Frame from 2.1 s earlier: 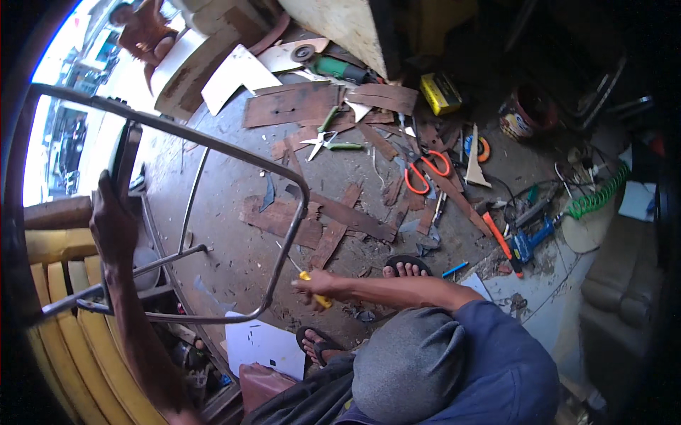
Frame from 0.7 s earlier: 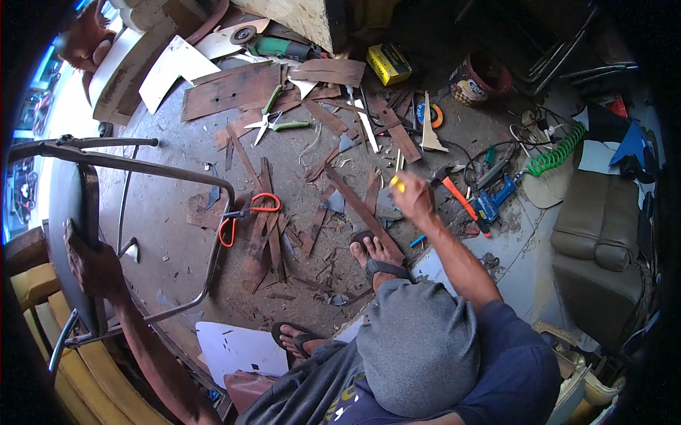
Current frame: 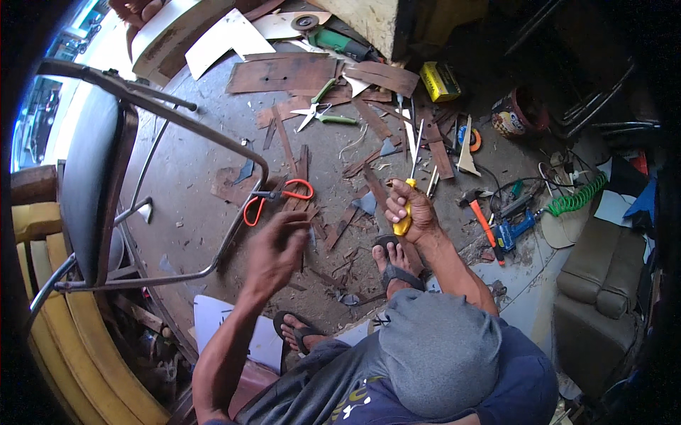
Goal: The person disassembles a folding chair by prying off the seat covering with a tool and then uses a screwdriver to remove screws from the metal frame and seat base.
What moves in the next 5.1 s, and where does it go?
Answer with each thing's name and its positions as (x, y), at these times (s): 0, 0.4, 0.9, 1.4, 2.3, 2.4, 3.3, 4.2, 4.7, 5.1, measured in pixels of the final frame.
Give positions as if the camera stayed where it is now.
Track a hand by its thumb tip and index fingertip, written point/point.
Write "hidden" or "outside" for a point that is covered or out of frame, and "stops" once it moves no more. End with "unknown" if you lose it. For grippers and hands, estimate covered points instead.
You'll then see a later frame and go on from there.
metal folding chair with dark padded seat: (112, 186) (112, 186) (112, 186) (112, 186) (112, 186) (112, 186) (112, 186) (112, 186) (93, 187) (106, 182)
yellow-handled screwdriver: (410, 186) (383, 201) (387, 225) (360, 257) (354, 248) (354, 248) (343, 246) (337, 208) (303, 160) (281, 173)
left hand: (299, 232)/(301, 213) (351, 213)/(351, 198) (301, 213)/(304, 209) (301, 223)/(299, 212) (291, 215)/(289, 208) (290, 215)/(288, 209) (293, 219)/(289, 208) (186, 171)/(153, 140) (115, 164)/(105, 130) (136, 190)/(108, 183)
right hand: (398, 182)/(396, 187) (369, 200)/(365, 205) (375, 238)/(371, 229) (368, 270)/(359, 249) (360, 261)/(351, 240) (360, 262)/(350, 240) (345, 256)/(339, 240) (337, 219)/(328, 202) (288, 181)/(293, 170) (263, 195)/(270, 179)

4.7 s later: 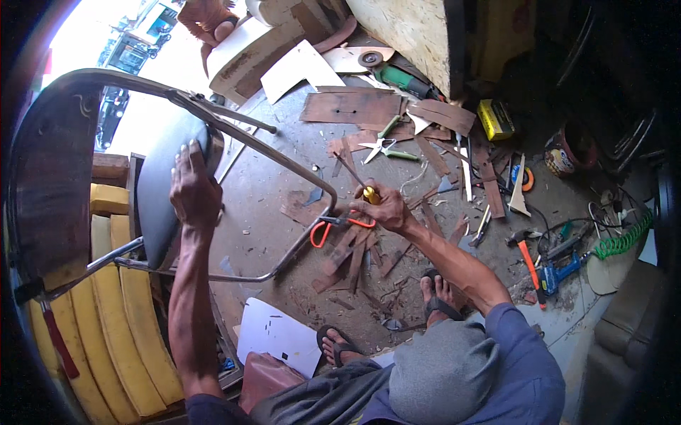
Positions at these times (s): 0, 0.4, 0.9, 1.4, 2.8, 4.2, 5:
metal folding chair with dark padded seat: (176, 186) (188, 184) (186, 182) (165, 196) (205, 245) (235, 245) (237, 244)
yellow-handled screwdriver: (367, 191) (347, 200) (348, 199) (401, 227) (323, 301) (272, 279) (261, 283)
left hand: (199, 171)/(192, 143) (219, 197)/(194, 187) (216, 198)/(205, 180) (160, 250)/(138, 238) (220, 276)/(213, 277) (206, 297)/(196, 287) (210, 286)/(196, 284)
right hand: (352, 208)/(357, 199) (329, 218)/(336, 204) (331, 214)/(336, 210) (369, 247)/(382, 232) (304, 341)/(332, 328) (279, 282)/(280, 281) (267, 289)/(266, 281)

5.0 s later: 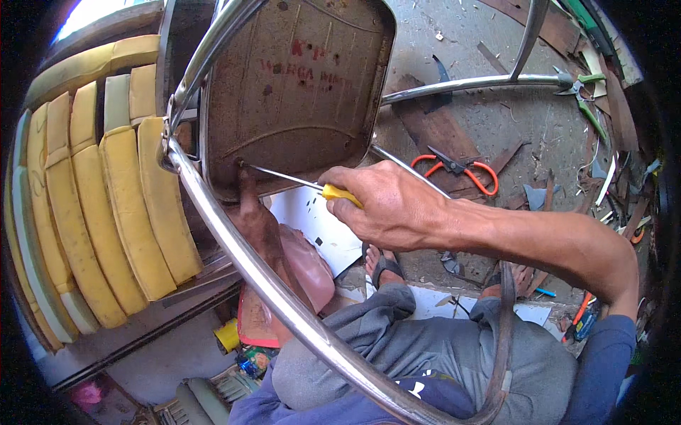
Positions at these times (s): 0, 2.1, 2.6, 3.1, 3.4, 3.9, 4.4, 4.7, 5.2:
metal folding chair with dark padded seat: (296, 106) (256, 116) (250, 129) (248, 135) (260, 115) (264, 112) (261, 106) stops
yellow-handled screwdriver: (325, 190) (342, 191) (354, 177) (351, 186) (342, 194) (340, 192) (340, 191) (348, 192) (352, 204)
left hand: (242, 172)/(221, 164) (262, 158)/(244, 150) (265, 154)/(247, 148) (264, 154)/(246, 148) (268, 154)/(250, 145) (265, 157)/(247, 149) stops
right hand: (334, 207)/(332, 184) (345, 211)/(363, 191) (354, 204)/(379, 180) (346, 210)/(369, 184) (338, 210)/(360, 197) (346, 218)/(357, 191) (349, 211)/(359, 187) (353, 212)/(368, 181) (343, 215)/(347, 187)

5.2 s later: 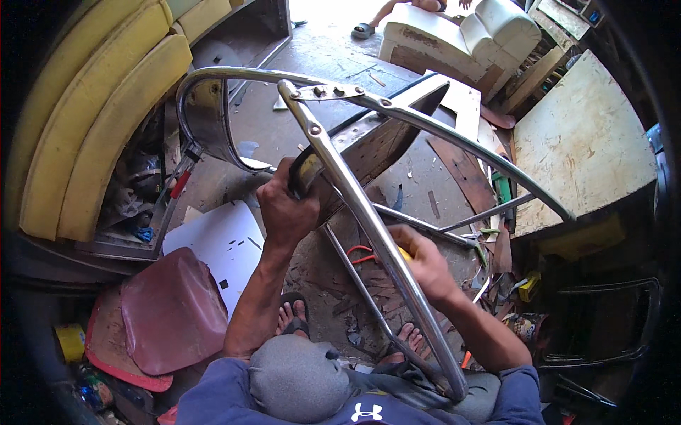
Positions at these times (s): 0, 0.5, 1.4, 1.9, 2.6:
metal folding chair with dark padded seat: (362, 149) (362, 152) (357, 157) (352, 165) (370, 151)
yellow-handled screwdriver: (392, 244) (380, 229) (367, 233) (395, 245) (363, 236)
left hand: (314, 179)/(308, 165) (310, 178)/(303, 160) (309, 180)/(305, 165) (308, 179)/(303, 161) (302, 179)/(279, 154)
right hand: (387, 249)/(385, 235) (379, 258)/(385, 226) (380, 253)/(381, 239) (383, 253)/(378, 240) (378, 240)/(358, 259)

